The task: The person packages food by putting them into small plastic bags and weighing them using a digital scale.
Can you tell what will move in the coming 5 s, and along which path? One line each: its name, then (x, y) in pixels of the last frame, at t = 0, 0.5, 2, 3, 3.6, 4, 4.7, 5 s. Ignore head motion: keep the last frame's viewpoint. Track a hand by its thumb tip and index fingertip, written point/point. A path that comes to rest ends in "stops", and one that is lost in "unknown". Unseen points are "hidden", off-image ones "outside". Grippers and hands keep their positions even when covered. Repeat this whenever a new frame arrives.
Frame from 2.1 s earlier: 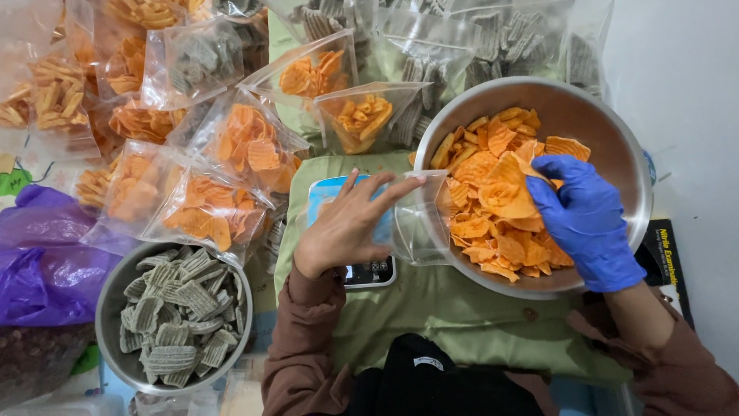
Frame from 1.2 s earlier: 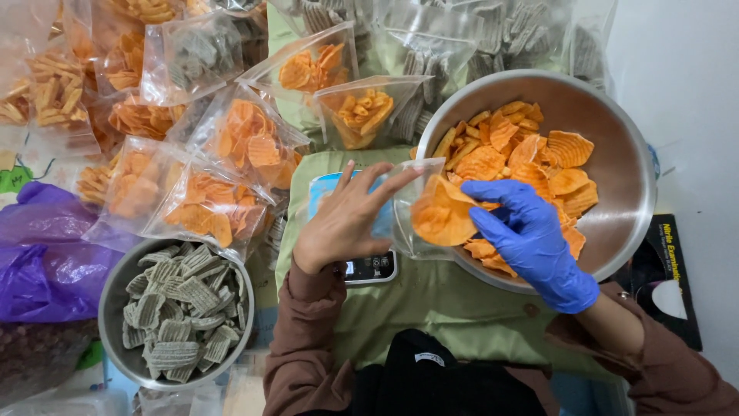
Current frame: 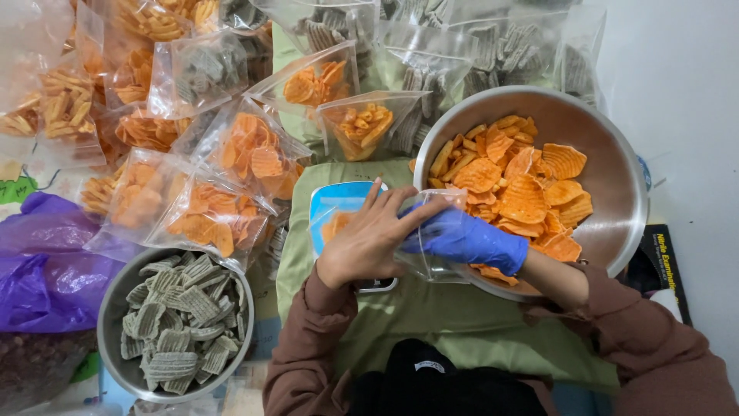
clear plastic zip bag: (398, 231) (398, 230) (451, 211) (413, 189) (398, 215) (389, 238) (392, 236) (387, 230)
handful of orange ridged chips: (343, 228) (342, 227) (403, 214) (372, 201) (360, 233) (354, 253) stops
left hand: (401, 268)/(449, 197) (403, 266)/(456, 196) (385, 254)/(410, 163) (361, 232)/(377, 160) (357, 256)/(352, 193) (360, 279)/(347, 217) (359, 278)/(352, 217) (365, 268)/(350, 216)
right hand: (423, 241)/(414, 222) (430, 233)/(416, 226) (451, 252)/(428, 224) (531, 177)/(513, 157) (573, 164)/(563, 150) (567, 177)/(557, 154) (552, 202)/(546, 184) (563, 174)/(559, 155)

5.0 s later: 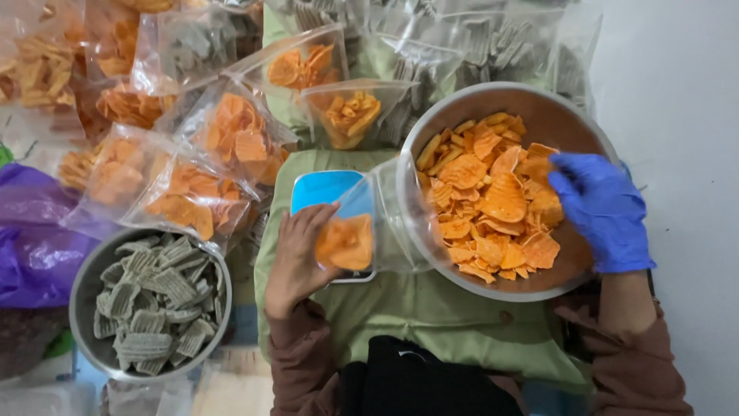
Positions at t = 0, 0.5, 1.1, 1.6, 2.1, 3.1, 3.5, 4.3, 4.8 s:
clear plastic zip bag: (375, 223) (385, 215) (388, 219) (388, 224) (389, 222) (394, 222) (394, 220) (377, 210) (382, 211)
few orange ridged chips: (540, 176) (450, 212) (392, 232) (388, 240) (381, 217) hidden hidden hidden hidden
left hand: (351, 260)/(338, 207) (345, 257)/(344, 199) (347, 259)/(349, 198) (346, 261)/(352, 200) (349, 265)/(351, 202) (352, 261)/(356, 200) (351, 261)/(354, 200) (353, 249)/(333, 197) (346, 253)/(337, 195)
right hand: (555, 176)/(553, 156) (458, 199)/(456, 187) (428, 210)/(410, 201) (424, 235)/(398, 238) (425, 224)/(394, 213) (402, 236)/(372, 225) (400, 230)/(370, 223) (490, 171)/(470, 165) (518, 143)/(516, 130)

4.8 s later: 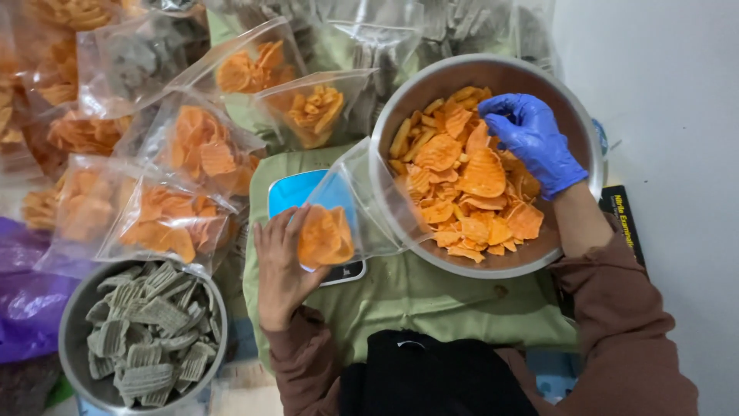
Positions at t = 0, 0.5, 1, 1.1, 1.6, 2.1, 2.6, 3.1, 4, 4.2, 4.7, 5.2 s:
few orange ridged chips: hidden hidden hidden hidden hidden hidden (432, 163) (422, 171) (383, 209) (369, 227) hidden hidden
left hand: (329, 259)/(308, 203) (329, 257)/(305, 202) (327, 258)/(305, 202) (328, 258)/(304, 202) (331, 260)/(307, 203) (333, 259)/(306, 202) (336, 254)/(306, 207) (330, 263)/(308, 205) (330, 262)/(311, 204) (334, 263)/(313, 204) (354, 269)/(328, 201) (348, 271)/(326, 208)
right hand: (485, 119)/(482, 106) (482, 119)/(479, 110) (455, 121)/(452, 96) (452, 121)/(451, 97) (452, 140)/(444, 112) (455, 147)/(452, 127) (440, 162)/(436, 141) (431, 159)/(434, 133) (404, 204)/(379, 181) (400, 243)/(363, 199) (394, 256)/(350, 204) (399, 264)/(366, 251)

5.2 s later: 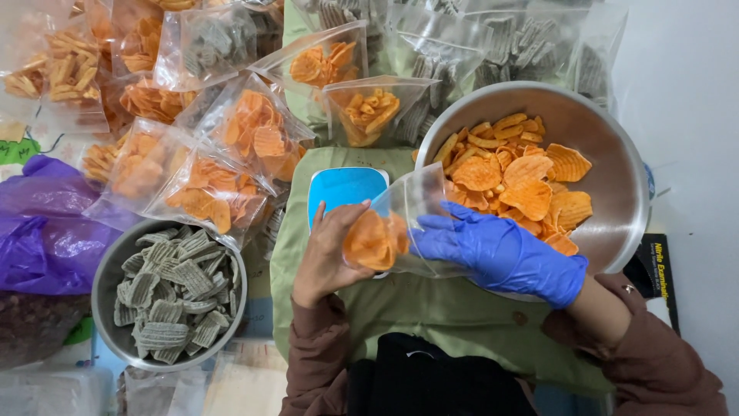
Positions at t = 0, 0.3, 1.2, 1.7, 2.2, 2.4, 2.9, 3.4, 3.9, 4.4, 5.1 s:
clear plastic zip bag: (402, 225) (410, 228) (414, 236) (416, 238) (412, 233) (413, 233) (401, 219) (407, 219) (405, 216) (406, 214) (399, 212)
left hand: (377, 268)/(371, 202) (388, 274)/(383, 202) (380, 275)/(385, 208) (381, 274)/(390, 208) (382, 272)/(384, 208) (387, 272)/(387, 209) (383, 257)/(367, 205) (384, 254)/(371, 203) (378, 255)/(369, 199) (376, 254)/(368, 198) (371, 253)/(363, 194)
right hand: (433, 268)/(405, 249) (450, 269)/(422, 249) (459, 237)/(431, 233) (465, 214)/(439, 208) (451, 274)/(435, 259) (450, 272)/(438, 264) (486, 220)/(479, 223) (536, 185)/(538, 183) (463, 213)/(453, 194) (446, 214)/(442, 178) (454, 211)/(455, 185)

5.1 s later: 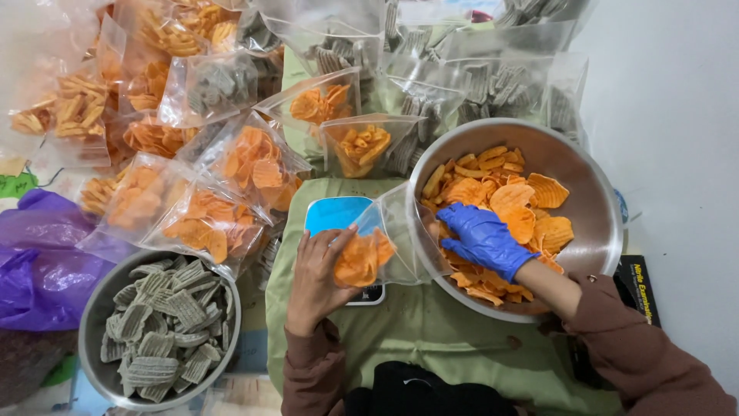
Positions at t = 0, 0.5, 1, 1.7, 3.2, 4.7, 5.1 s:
small orange chip pieces: hidden hidden hidden (469, 243) (432, 215) (387, 249) (388, 251)
right hand: (442, 241)/(443, 217) (441, 248)/(439, 227) (444, 254)/(443, 235) (465, 256)/(459, 237) (437, 232)/(430, 214) (436, 235)/(413, 229) (410, 269)/(417, 247)

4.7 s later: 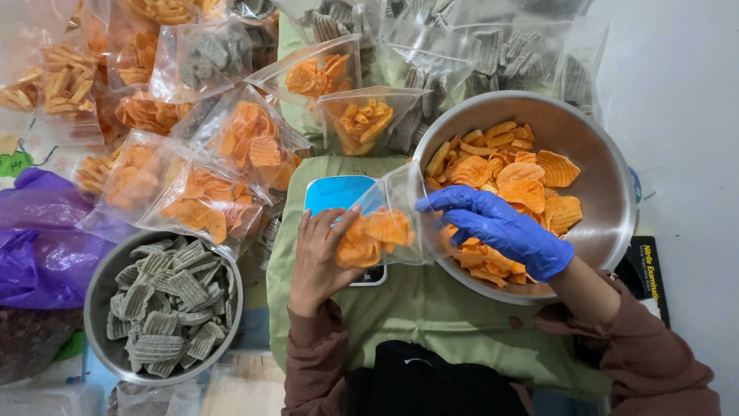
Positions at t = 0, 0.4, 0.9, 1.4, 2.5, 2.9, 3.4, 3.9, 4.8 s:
large orange ridged chips: hidden hidden hidden hidden (529, 179) (540, 184) (518, 189) (511, 191) (448, 205)
right hand: (442, 213)/(418, 207) (415, 248)/(422, 225) (421, 253)/(423, 209) (501, 186)/(506, 167) (541, 182)/(539, 170) (556, 179)/(544, 160) (544, 176)/(538, 170) (522, 172)/(532, 161) (479, 210)/(466, 195)

